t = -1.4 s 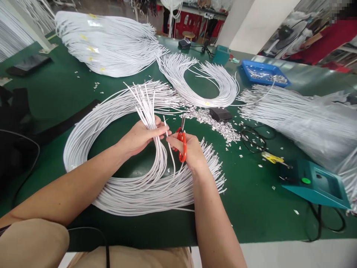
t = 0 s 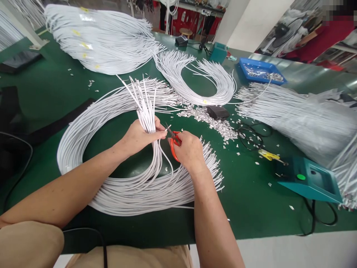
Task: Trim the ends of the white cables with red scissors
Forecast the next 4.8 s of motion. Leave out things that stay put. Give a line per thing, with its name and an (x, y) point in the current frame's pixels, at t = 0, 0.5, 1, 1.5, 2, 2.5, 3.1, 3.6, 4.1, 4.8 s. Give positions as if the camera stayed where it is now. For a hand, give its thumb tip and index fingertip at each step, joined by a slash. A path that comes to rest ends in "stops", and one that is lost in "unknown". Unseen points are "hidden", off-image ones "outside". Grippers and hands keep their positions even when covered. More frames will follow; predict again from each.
red-handled scissors: (174, 141) (177, 140) (189, 135) (189, 134) (195, 137) (176, 138) (186, 134) (176, 138) (173, 140) (189, 133)
left hand: (167, 134)/(160, 129) (166, 132)/(158, 128) (170, 137)/(161, 132) (168, 135)/(157, 130) (169, 138)/(169, 128) (162, 120)/(157, 123) (170, 139)/(158, 132) (167, 132)/(157, 127) (167, 133)/(159, 127) (167, 133)/(160, 130)
right hand: (172, 138)/(175, 146) (173, 139)/(178, 145) (172, 131)/(171, 133) (176, 123)/(176, 133) (191, 123)/(188, 123) (159, 137)/(162, 140) (171, 125)/(171, 133) (171, 137)/(172, 139) (172, 138)/(174, 144) (175, 130)/(172, 129)

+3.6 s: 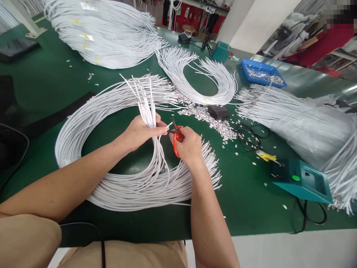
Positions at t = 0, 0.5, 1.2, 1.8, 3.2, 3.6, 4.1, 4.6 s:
red-handled scissors: (177, 136) (174, 138) (190, 132) (183, 133) (177, 140) (173, 141) (175, 140) (189, 133)
left hand: (169, 129)/(159, 124) (169, 131)/(161, 124) (169, 130)/(162, 127) (169, 134)/(160, 128) (168, 129)/(165, 124) (168, 131)/(165, 126) (167, 131)/(166, 128) (168, 130)/(169, 131)
right hand: (172, 134)/(173, 137) (172, 136)/(174, 142) (177, 128)/(174, 127) (172, 127)/(174, 133) (167, 134)/(169, 138) (165, 137)/(177, 147) (170, 136)/(178, 147) (175, 129)/(174, 125)

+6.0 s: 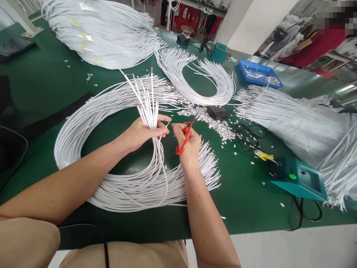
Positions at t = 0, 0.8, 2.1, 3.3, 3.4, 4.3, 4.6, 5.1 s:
red-handled scissors: (186, 134) (183, 138) (161, 169) (214, 128) (210, 129) (186, 138) (184, 139) (182, 140)
small bunch of white cables: (157, 148) (156, 153) (152, 148) (172, 157) (173, 153) (165, 145) stops
left hand: (169, 130)/(171, 120) (170, 140)/(170, 132) (159, 127)/(153, 129) (191, 145)/(186, 142) (192, 140)/(187, 138) (182, 129)/(173, 127) (181, 131)/(175, 131) (181, 133)/(173, 130)
right hand: (175, 124)/(172, 128) (169, 131)/(169, 137) (151, 169)/(158, 165) (202, 120)/(201, 128) (196, 123)/(196, 128) (177, 135)/(182, 141) (176, 136)/(185, 144) (179, 137)/(184, 144)

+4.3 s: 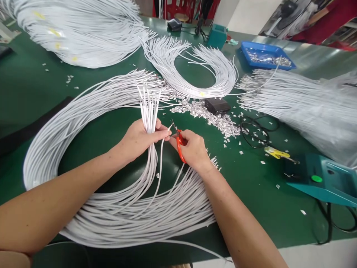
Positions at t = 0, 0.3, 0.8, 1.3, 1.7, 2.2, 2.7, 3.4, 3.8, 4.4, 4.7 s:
red-handled scissors: (180, 141) (178, 142) (177, 143) (180, 141) (198, 137) (203, 134) (192, 139) (191, 140) (185, 142) (176, 143) (177, 143)
small bunch of white cables: (151, 154) (153, 156) (153, 156) (154, 156) (156, 161) (157, 159) (157, 156) (158, 162) (154, 157) stops
left hand: (171, 132)/(160, 130) (171, 134)/(164, 134) (170, 136)/(162, 134) (171, 134)/(162, 131) (175, 139)/(165, 138) (175, 137)/(170, 138) (172, 132)/(170, 136) (177, 143)/(165, 140) (173, 141)/(161, 133) (171, 139)/(162, 135) (171, 137)/(161, 133)
right hand: (169, 139)/(176, 145) (168, 139)/(179, 148) (172, 140)/(179, 148) (176, 138)/(181, 146) (178, 135)/(176, 134) (192, 124)/(190, 131) (174, 131)/(176, 141) (173, 135)/(174, 142) (175, 137)/(176, 140) (173, 141)/(180, 150) (176, 141)/(180, 149)

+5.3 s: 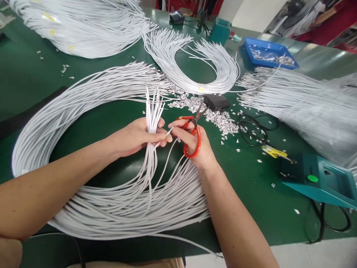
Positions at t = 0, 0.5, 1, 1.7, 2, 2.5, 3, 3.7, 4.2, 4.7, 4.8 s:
red-handled scissors: (193, 131) (191, 131) (193, 131) (181, 134) (185, 134) (186, 131) (171, 137) (175, 136) (189, 131) stops
left hand: (169, 136)/(159, 130) (170, 137)/(160, 131) (168, 132)/(157, 129) (168, 127)/(161, 127) (167, 127)/(153, 127) (170, 139)/(159, 132) (165, 131)/(154, 124) (165, 129)/(152, 124) (168, 133)/(157, 129) (166, 132)/(153, 127) (167, 134)/(156, 129)
right hand: (172, 128)/(169, 126) (172, 127)/(169, 127) (176, 120)/(176, 136) (163, 129)/(166, 135) (168, 127)/(168, 131) (166, 127)/(168, 133) (166, 135)/(171, 142) (171, 133)/(175, 140) (169, 127)/(168, 129) (171, 122)/(173, 135) (174, 120)/(173, 129)

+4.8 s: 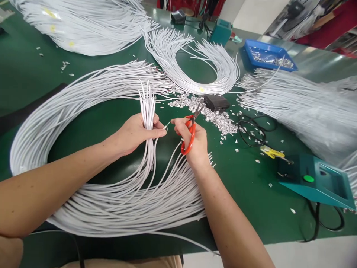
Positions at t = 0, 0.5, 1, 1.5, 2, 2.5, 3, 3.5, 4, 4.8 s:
red-handled scissors: (190, 130) (193, 129) (179, 135) (185, 131) (186, 131) (181, 133) (173, 135) (176, 132) (173, 136) (173, 136)
left hand: (168, 133)/(156, 128) (169, 137)/(165, 131) (168, 129)/(152, 126) (170, 139)/(160, 130) (168, 134)/(166, 120) (168, 134)/(170, 121) (166, 128)/(168, 116) (166, 127)/(166, 113) (166, 129)/(158, 119) (165, 128)/(157, 121)
right hand: (175, 119)/(173, 128) (182, 118)/(180, 122) (162, 131)/(162, 134) (165, 126)/(169, 128) (171, 125)/(168, 128) (170, 128)/(170, 132) (172, 134)/(174, 140) (174, 130)/(180, 142) (166, 134)/(177, 142) (170, 133)/(176, 142)

